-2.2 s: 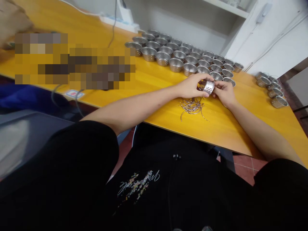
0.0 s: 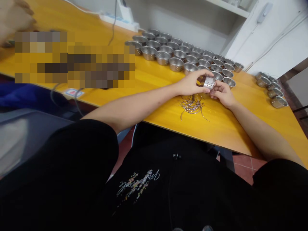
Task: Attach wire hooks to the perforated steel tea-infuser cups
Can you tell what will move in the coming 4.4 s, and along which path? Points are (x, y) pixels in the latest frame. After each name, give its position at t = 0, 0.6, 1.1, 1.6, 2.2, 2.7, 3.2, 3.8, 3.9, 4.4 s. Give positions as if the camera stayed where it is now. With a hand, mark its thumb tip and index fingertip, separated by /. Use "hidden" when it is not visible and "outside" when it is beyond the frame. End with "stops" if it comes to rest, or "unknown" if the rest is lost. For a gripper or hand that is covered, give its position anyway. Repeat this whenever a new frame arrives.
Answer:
right hand: (206, 93)/(211, 90) (205, 88)/(212, 87) (203, 92)/(207, 89) (203, 94)/(206, 93) (205, 93)/(206, 92) (205, 96)/(205, 94) (209, 92)/(211, 92) (205, 90)/(208, 89) (204, 91)/(206, 88) (205, 95)/(205, 89)

